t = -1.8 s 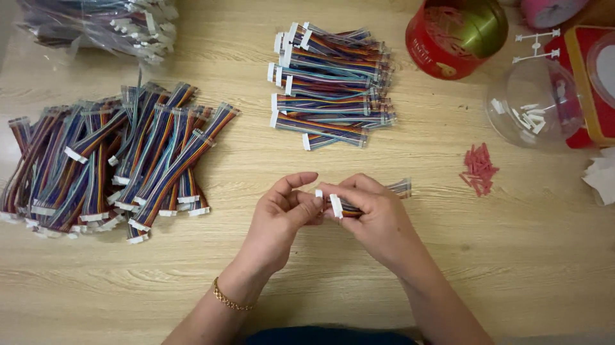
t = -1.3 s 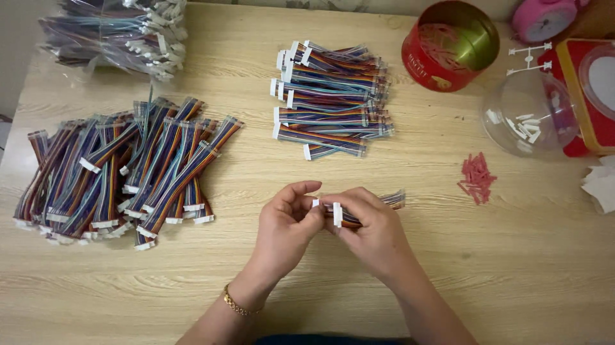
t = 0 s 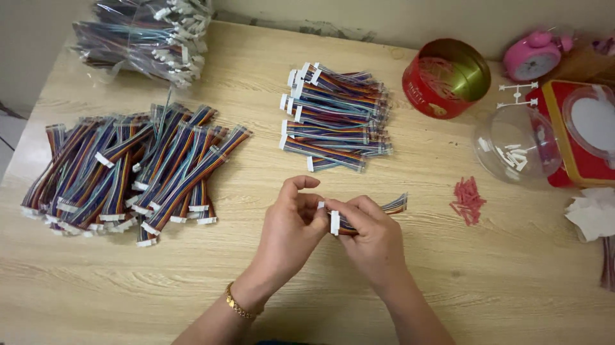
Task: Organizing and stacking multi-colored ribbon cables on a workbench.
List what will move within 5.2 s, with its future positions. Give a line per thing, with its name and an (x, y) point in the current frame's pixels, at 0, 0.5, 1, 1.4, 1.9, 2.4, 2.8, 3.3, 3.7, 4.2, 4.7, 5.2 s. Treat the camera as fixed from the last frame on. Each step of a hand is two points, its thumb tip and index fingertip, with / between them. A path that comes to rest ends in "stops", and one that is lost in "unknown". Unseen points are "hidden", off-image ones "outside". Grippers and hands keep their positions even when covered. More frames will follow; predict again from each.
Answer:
rainbow ribbon cable with white connector: (350, 226) (351, 222) (384, 228) (386, 226) (381, 226) (431, 203) (492, 218) (465, 203) (445, 212) (371, 221) (354, 222) (359, 220)
rainbow ribbon cable with white connector: (367, 210) (368, 213) (369, 205) (360, 207) (358, 201) (341, 270) stops
rainbow ribbon cable with white connector: (323, 153) (323, 153) (323, 153) (323, 153) (323, 153) (323, 153) (330, 155) (324, 164) (348, 188) (364, 200) (369, 217) (368, 208)
left hand: (323, 209)/(314, 183) (325, 207)/(321, 185) (316, 203)/(321, 193) (321, 209)/(327, 198) (324, 209)/(328, 196) (278, 172)/(279, 162) (293, 147)/(291, 138) (286, 172)/(283, 168) (308, 190)/(308, 178) (317, 202)/(322, 190) (329, 203)/(329, 194) (327, 203)/(328, 191)
right hand: (334, 228)/(328, 200) (333, 222)/(332, 197) (345, 220)/(350, 216) (337, 218)/(352, 224) (338, 215)/(349, 217) (406, 209)/(420, 203) (470, 212)/(483, 217) (459, 204)/(471, 199) (418, 207)/(416, 191) (344, 219)/(345, 205) (338, 224)/(340, 182) (340, 224)/(340, 191)

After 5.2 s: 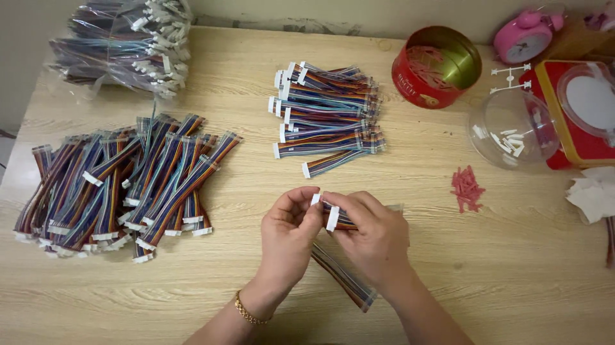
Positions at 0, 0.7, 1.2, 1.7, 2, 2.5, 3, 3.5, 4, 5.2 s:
rainbow ribbon cable with white connector: (350, 220) (364, 226) (364, 223) (359, 223) (359, 223) (348, 227) (356, 222) (358, 224) stops
right hand: (331, 226)/(327, 193) (338, 238)/(328, 198) (342, 234)/(328, 196) (333, 231)/(326, 199) (333, 230)/(328, 196) (327, 228)/(327, 196) (332, 227)/(331, 193) (341, 232)/(329, 195) (339, 233)/(329, 195) (333, 239)/(329, 197)

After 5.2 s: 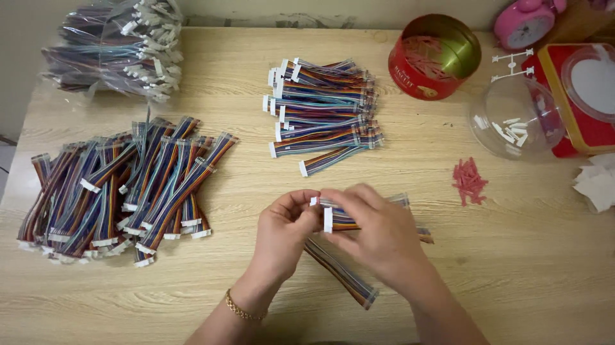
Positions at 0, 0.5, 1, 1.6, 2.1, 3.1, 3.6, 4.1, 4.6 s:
rainbow ribbon cable with white connector: (356, 222) (387, 217) (382, 215) (360, 222) (360, 222) (357, 223) (360, 223) (359, 227) (375, 208)
right hand: (331, 235)/(326, 193) (336, 213)/(355, 219) (338, 217)/(353, 215) (337, 234)/(327, 200) (346, 235)/(328, 202) (346, 233)/(328, 202) (344, 235)/(326, 203) (345, 234)/(325, 201) (341, 229)/(350, 179)

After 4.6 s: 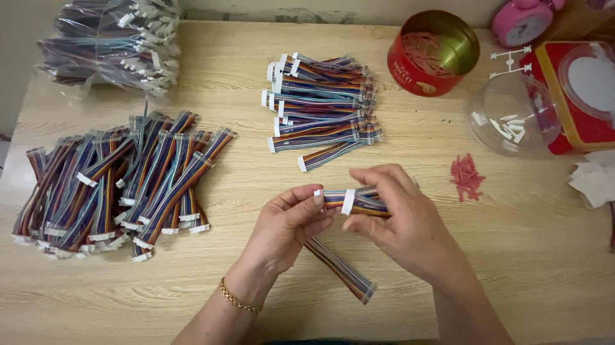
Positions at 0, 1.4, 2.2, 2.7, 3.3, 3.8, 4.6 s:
rainbow ribbon cable with white connector: (375, 206) (361, 215) (361, 213) (357, 213) (356, 211) (386, 209) (382, 207)
rainbow ribbon cable with white connector: (363, 196) (365, 198) (359, 198) (362, 196) (358, 202) (351, 191) (347, 201)
right hand: (341, 226)/(350, 176) (338, 227)/(329, 198) (335, 226)/(332, 194) (338, 225)/(327, 195) (333, 226)/(327, 187) (339, 208)/(350, 209) (334, 206)/(345, 209)

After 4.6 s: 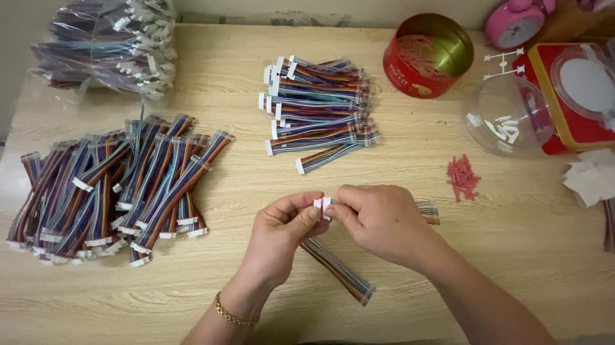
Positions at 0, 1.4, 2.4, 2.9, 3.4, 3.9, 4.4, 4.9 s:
rainbow ribbon cable with white connector: (380, 210) (375, 215) (373, 210) (366, 210) (377, 212) (453, 185) (420, 199) (474, 199)
rainbow ribbon cable with white connector: (344, 204) (342, 194) (340, 197) (334, 193) (339, 202) (319, 212) (318, 215) (322, 220)
left hand: (315, 210)/(322, 199) (308, 205)/(320, 204) (298, 192)/(308, 189) (306, 200)/(317, 194) (312, 205)/(321, 201) (271, 226)/(267, 215) (277, 220)/(268, 210) (283, 214)/(276, 209)
right hand: (331, 210)/(343, 212) (325, 210)/(339, 214) (325, 202)/(340, 208) (323, 208)/(339, 211) (329, 206)/(340, 208) (431, 191)/(440, 182) (410, 200)/(418, 192) (456, 197)/(472, 193)

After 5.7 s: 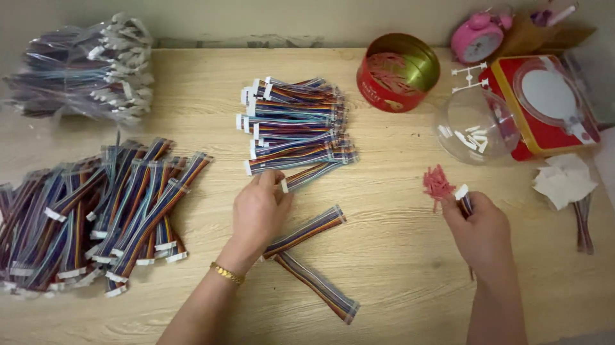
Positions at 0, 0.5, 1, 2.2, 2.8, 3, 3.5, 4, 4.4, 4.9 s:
rainbow ribbon cable with white connector: (467, 211) (405, 244) (381, 250) (405, 234) (387, 277) (321, 246) (325, 245) stops
rainbow ribbon cable with white connector: (317, 172) (322, 205) (309, 217) (331, 223) (332, 202) (351, 219) (352, 221) (366, 220) (363, 220) (365, 224)
left hand: (288, 195)/(279, 181) (284, 215)/(281, 209) (281, 229)/(278, 220) (279, 218)/(278, 202) (284, 206)/(287, 198) (291, 219)/(291, 208) (294, 226)/(297, 214) (291, 225)/(295, 213) (292, 226)/(291, 209) (289, 226)/(289, 209)
right hand: (445, 201)/(453, 205) (392, 209)/(385, 209) (364, 219)/(355, 216) (375, 238)/(381, 242) (356, 250)/(377, 210) (308, 250)/(304, 207) (310, 248)/(301, 215) (311, 255)/(305, 223) (311, 256)/(301, 222) (312, 257)/(301, 221)

